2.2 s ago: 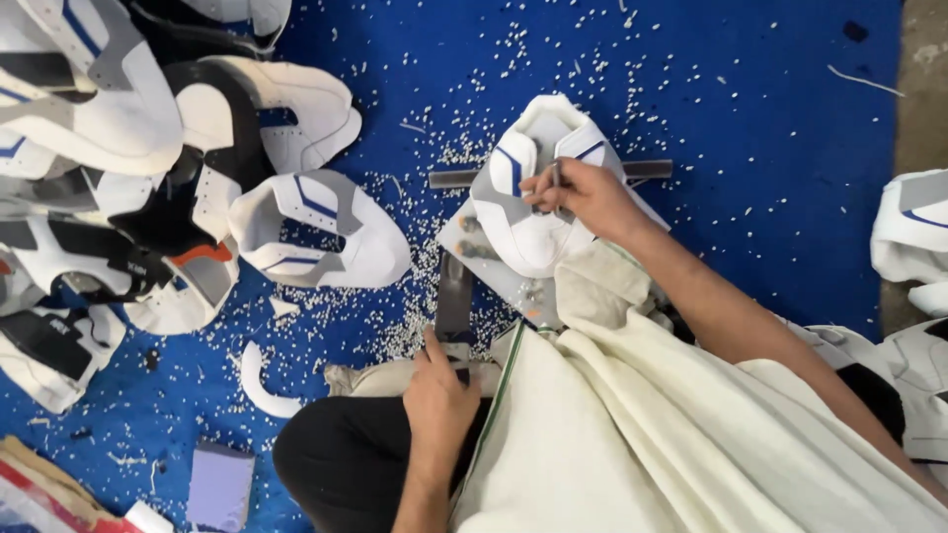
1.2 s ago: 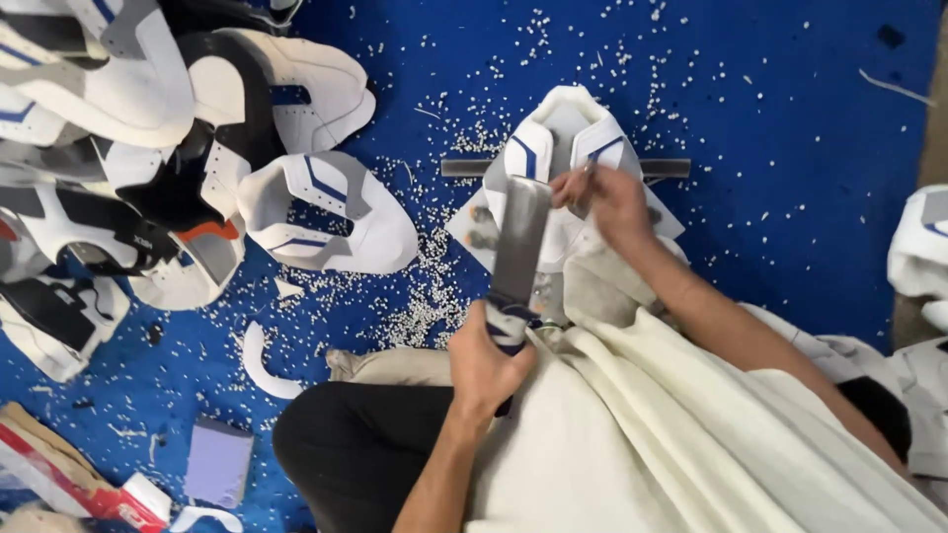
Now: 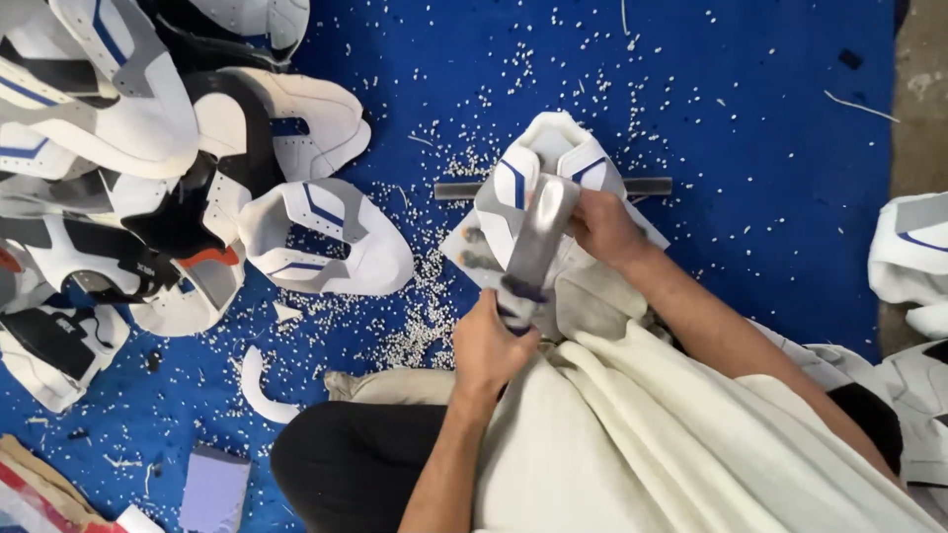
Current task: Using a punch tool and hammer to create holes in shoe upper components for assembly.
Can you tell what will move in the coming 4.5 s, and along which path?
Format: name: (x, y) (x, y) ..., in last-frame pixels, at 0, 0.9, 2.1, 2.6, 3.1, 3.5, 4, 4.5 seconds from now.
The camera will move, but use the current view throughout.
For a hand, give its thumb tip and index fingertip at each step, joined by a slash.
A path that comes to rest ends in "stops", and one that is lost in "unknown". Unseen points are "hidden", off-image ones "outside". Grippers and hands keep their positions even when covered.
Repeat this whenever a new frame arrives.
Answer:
flat metal hammer bar with cloth-wrapped handle: (533, 259) (503, 346) (425, 330) (507, 278) (421, 508) (467, 290) (482, 278) (454, 283)
metal hole punch: hidden (559, 185) (522, 189) (524, 185) (525, 180) (531, 168) (536, 161) (537, 141)
left hand: (531, 326)/(505, 310) (534, 326)/(500, 302) (489, 383)/(452, 375) (515, 351)/(489, 333) (494, 455)/(438, 453) (508, 353)/(475, 340) (510, 344)/(475, 330) (504, 343)/(465, 328)
right hand: (568, 203)/(548, 190) (555, 181)/(546, 178) (516, 203)/(510, 204) (529, 226)/(515, 212) (521, 191)/(515, 191) (523, 173)/(513, 176) (522, 163)/(518, 165) (527, 145)/(522, 149)

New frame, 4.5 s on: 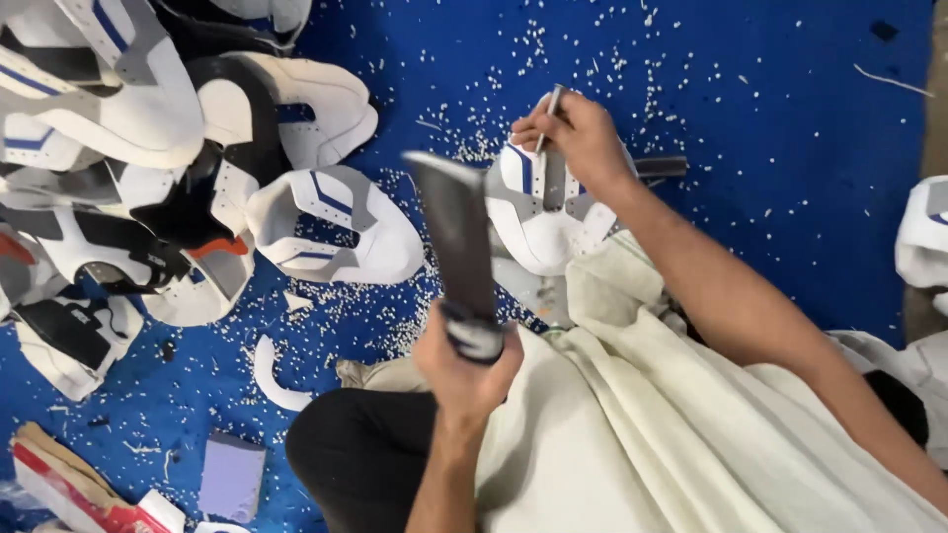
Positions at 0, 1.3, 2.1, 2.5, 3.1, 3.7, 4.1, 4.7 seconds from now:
flat metal hammer bar with cloth-wrapped handle: (462, 264) (479, 309) stops
metal hole punch: (548, 118) (662, 131) (656, 133) (713, 107) (642, 182) hidden hidden (587, 148)
white and grey shoe upper with blue stripes: hidden hidden outside outside (539, 204) (541, 67) (549, 163) (537, 168)
left hand: (512, 325)/(473, 309) (478, 251)/(443, 229) outside outside (498, 271)/(454, 231) (496, 158)/(528, 106) (514, 241)/(544, 213) (489, 374)/(454, 320)
right hand: (538, 122)/(532, 127) (649, 132)/(634, 124) (638, 139)/(626, 131) (689, 105)/(671, 103) (602, 200)/(593, 171) (593, 96)/(575, 50) (605, 240)/(569, 203) (572, 166)/(566, 164)

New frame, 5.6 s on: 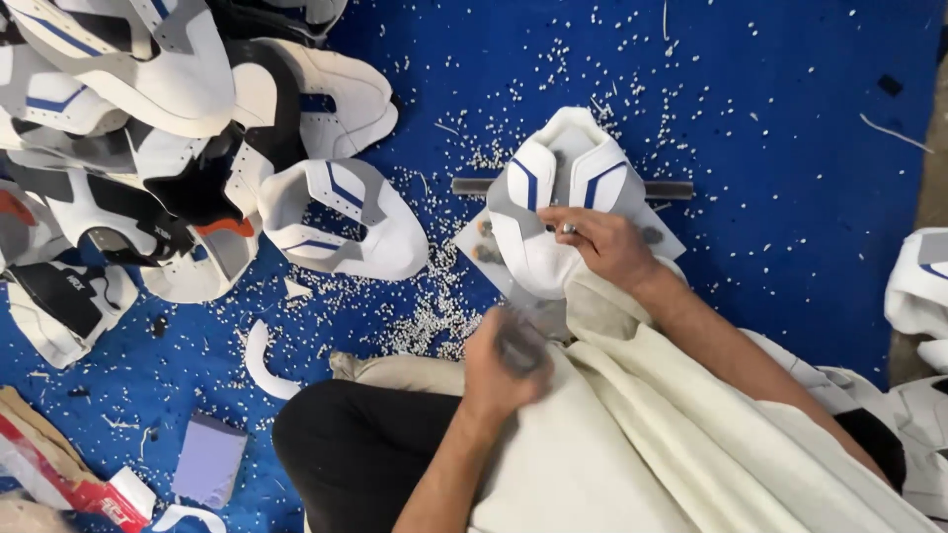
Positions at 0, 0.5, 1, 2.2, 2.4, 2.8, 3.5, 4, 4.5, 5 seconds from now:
flat metal hammer bar with cloth-wrapped handle: (518, 348) (394, 445) (497, 275) (547, 263) (525, 249) (560, 235) (415, 446) (436, 291) (480, 267) (490, 264)
metal hole punch: (569, 230) (583, 178) (585, 168) (577, 180) (611, 138) (583, 157) (542, 187) (554, 170) (547, 164) (551, 148)
left hand: (540, 352)/(508, 324) (529, 400)/(464, 366) (532, 345)/(498, 321) (544, 315)/(514, 298) (538, 324)/(509, 303) (543, 313)/(517, 289) (492, 432)/(435, 431) (500, 362)/(459, 344) (513, 341)/(478, 328) (519, 333)/(483, 312)
right hand: (567, 229)/(545, 211) (572, 185)/(567, 188) (575, 171)/(567, 174) (585, 181)/(568, 167) (594, 145)/(588, 150) (589, 174)/(573, 162) (537, 201)/(532, 203) (547, 167)/(542, 173) (541, 169)/(535, 170) (544, 155)/(539, 156)

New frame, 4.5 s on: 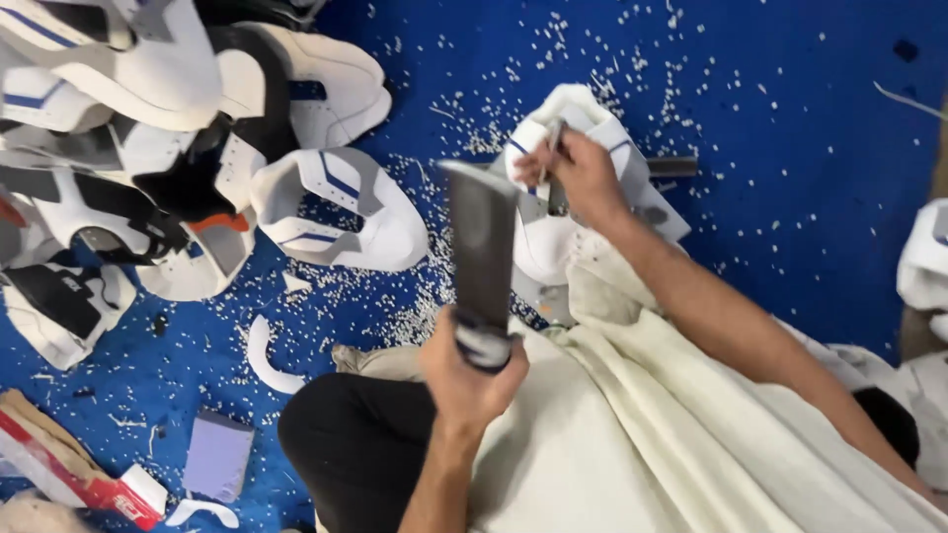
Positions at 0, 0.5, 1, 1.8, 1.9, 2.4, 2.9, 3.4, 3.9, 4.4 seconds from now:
flat metal hammer bar with cloth-wrapped handle: (480, 266) (494, 268) (473, 279) (518, 264) (498, 277) (508, 340) stops
metal hole punch: (550, 151) (553, 134) (560, 122) (538, 159) (569, 132) (665, 147) (650, 183) (625, 246) hidden hidden
white and grey shoe upper with blue stripes: (566, 181) (566, 181) (566, 181) (566, 181) (566, 181) (586, 173) hidden hidden hidden hidden
black and white shoe upper: hidden hidden hidden hidden hidden outside outside (555, 218) (593, 53) (569, 173)
left hand: (516, 335)/(479, 322) (521, 327)/(485, 306) (517, 327)/(476, 300) (516, 306)/(488, 282) (503, 339)/(475, 314) (540, 180)/(501, 166) (441, 264)/(438, 253) (553, 261)/(530, 219) (539, 113)/(562, 54) (532, 248)/(562, 228)
right hand: (543, 156)/(537, 158) (546, 142)/(541, 143) (551, 122)/(545, 121) (538, 156)/(531, 147) (553, 137)/(558, 149) (648, 146)/(642, 138) outside (582, 265)/(593, 226) (645, 79)/(630, 28) (617, 258)/(590, 218)

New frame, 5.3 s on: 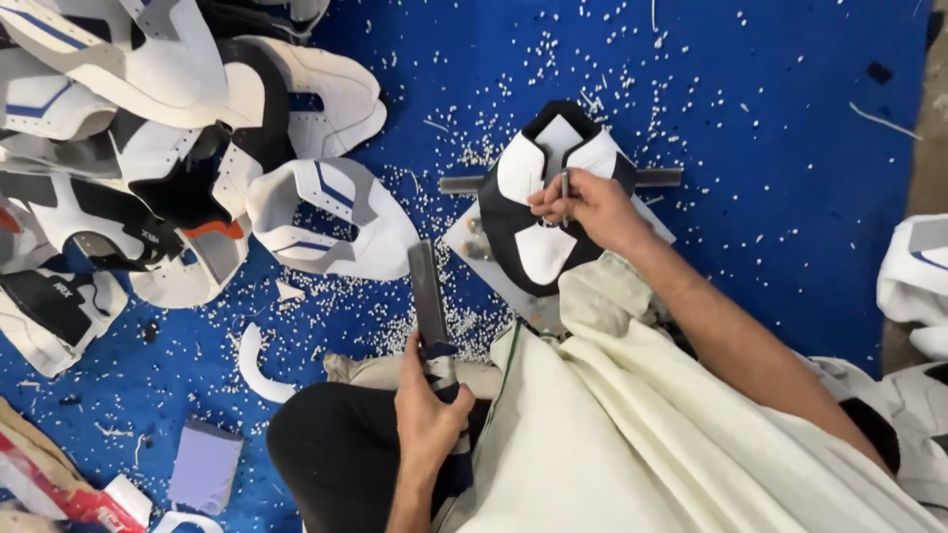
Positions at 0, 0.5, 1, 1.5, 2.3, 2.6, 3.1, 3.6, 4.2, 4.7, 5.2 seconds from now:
flat metal hammer bar with cloth-wrapped handle: (432, 318) (531, 280) (389, 412) (509, 258) (541, 247) (514, 283) (480, 270) (480, 265) (423, 457) (412, 479) (431, 376)
metal hole punch: (564, 195) (566, 188) (568, 181) (579, 160) (577, 144) (577, 137) (585, 129) (598, 118) (521, 206) (537, 173) (528, 162)
left hand: (463, 385)/(414, 330) (533, 349)/(507, 320) (514, 388)/(467, 363) (527, 339)/(494, 327) (534, 317)/(502, 296) (538, 341)/(503, 303) (526, 348)/(486, 328) (502, 334)/(474, 316) (496, 363)/(459, 343) (506, 421)/(432, 401) (506, 358)/(463, 345)
right hand: (557, 202)/(554, 203) (559, 236)/(536, 221) (559, 181)/(554, 187) (569, 161)/(564, 167) (570, 193)/(550, 179) (567, 136)/(562, 140) (578, 120)/(573, 124) (591, 112)/(583, 110) (526, 212)/(505, 206) (528, 172)/(524, 174) (520, 159)/(517, 165)

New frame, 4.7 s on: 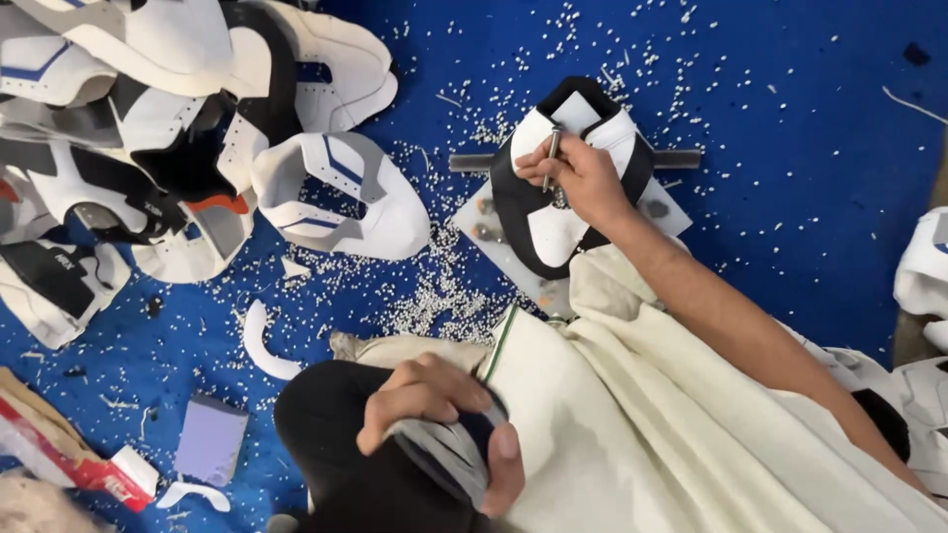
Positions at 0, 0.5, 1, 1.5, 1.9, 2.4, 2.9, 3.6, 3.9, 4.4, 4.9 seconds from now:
flat metal hammer bar with cloth-wrapped handle: (422, 481) (441, 369) (432, 365) (439, 379) (466, 250) (477, 280) (483, 313) stops
metal hole punch: (551, 160) (543, 149) (540, 142) (545, 136) (549, 117) (594, 106) (765, 162) outside hidden hidden hidden
white and grey shoe upper with blue stripes: hidden hidden hidden hidden hidden hidden hidden (903, 176) (562, 208) (582, 286) (557, 100)
left hand: (517, 416)/(443, 396) (518, 351)/(475, 337) (510, 339)/(472, 326) (516, 348)/(467, 334) (514, 325)/(473, 312) (490, 360)/(458, 337) (500, 227)/(464, 198) (461, 268)/(463, 260) (501, 220)/(447, 168) (541, 306)/(534, 256) (505, 154)/(535, 109)
right hand: (542, 159)/(538, 161) (534, 146)/(531, 152) (533, 139)/(530, 137) (537, 131)/(533, 135) (540, 111)/(535, 115) (590, 102)/(580, 101) (736, 169)/(728, 150) (945, 188)/outside (637, 255)/(618, 245) (620, 247)/(594, 224) (616, 91)/(603, 65)

